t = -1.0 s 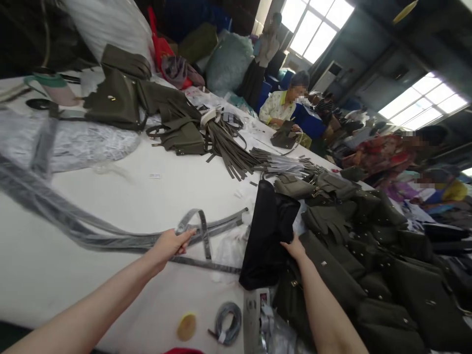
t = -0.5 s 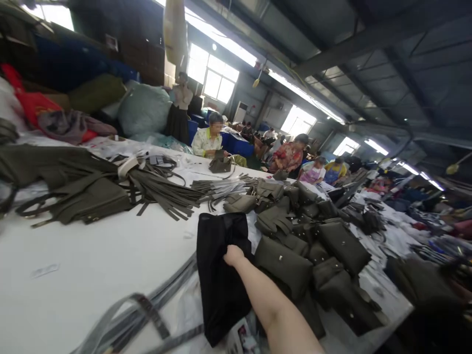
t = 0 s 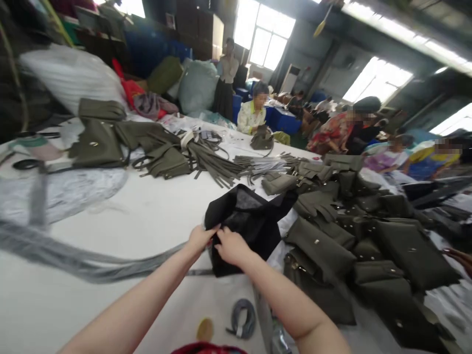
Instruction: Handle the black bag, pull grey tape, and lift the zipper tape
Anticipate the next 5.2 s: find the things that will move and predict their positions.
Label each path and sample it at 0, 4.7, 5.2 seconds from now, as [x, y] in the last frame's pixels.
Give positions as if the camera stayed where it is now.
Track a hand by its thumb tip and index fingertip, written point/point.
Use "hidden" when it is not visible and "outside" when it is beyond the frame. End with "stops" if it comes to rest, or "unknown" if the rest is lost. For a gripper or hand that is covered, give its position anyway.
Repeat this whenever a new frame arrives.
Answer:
black fabric bag: [247, 224] [235, 274] [235, 274]
coiled grey tape: [243, 319] hidden outside

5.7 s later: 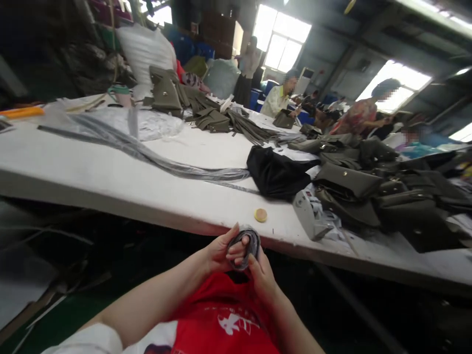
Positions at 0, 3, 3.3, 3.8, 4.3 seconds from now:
coiled grey tape: [244, 248] hidden [239, 281] [230, 284] [235, 288]
white paper strip: hidden [351, 234] [263, 285] [243, 274] [248, 262]
left hand: [241, 225]/[247, 245] [265, 252]/[254, 265] [252, 252]/[250, 267] [240, 258]/[242, 269] [248, 266]/[245, 276]
right hand: [249, 253]/[243, 241] [356, 248]/[348, 248] [276, 286]/[285, 301] [244, 271]/[247, 277] [244, 254]/[244, 269]

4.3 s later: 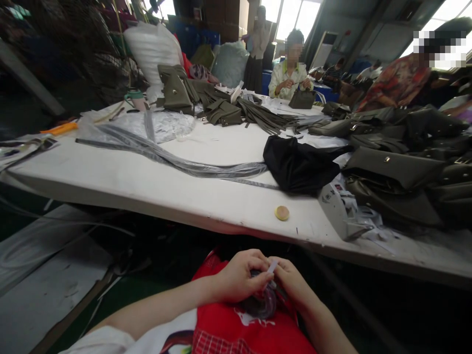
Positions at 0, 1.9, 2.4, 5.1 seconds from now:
coiled grey tape: [260, 297] [297, 263] [298, 244] [277, 152]
white paper strip: [271, 268] [294, 265] [298, 248] hidden
left hand: [272, 275]/[269, 285] [304, 265]/[291, 262] [306, 249]/[295, 243] [227, 198]/[224, 193]
right hand: [266, 259]/[267, 274] [357, 217]/[347, 223] [339, 244]/[330, 247] [279, 150]/[280, 156]

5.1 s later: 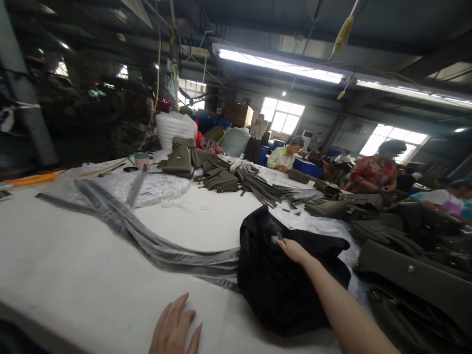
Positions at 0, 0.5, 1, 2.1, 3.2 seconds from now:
black fabric bag: [288, 275] [300, 279] [291, 259] [322, 255] [322, 255]
long grey zipper tape: [218, 281] [218, 281] [218, 281] [226, 290] outside
left hand: [196, 326]/[194, 314] [194, 328]/[195, 318] [193, 330]/[195, 318] [186, 348]/[190, 332] unknown
right hand: [277, 236]/[279, 243] [300, 238]/[309, 231] [308, 226]/[309, 229] [265, 304]/[260, 300] unknown

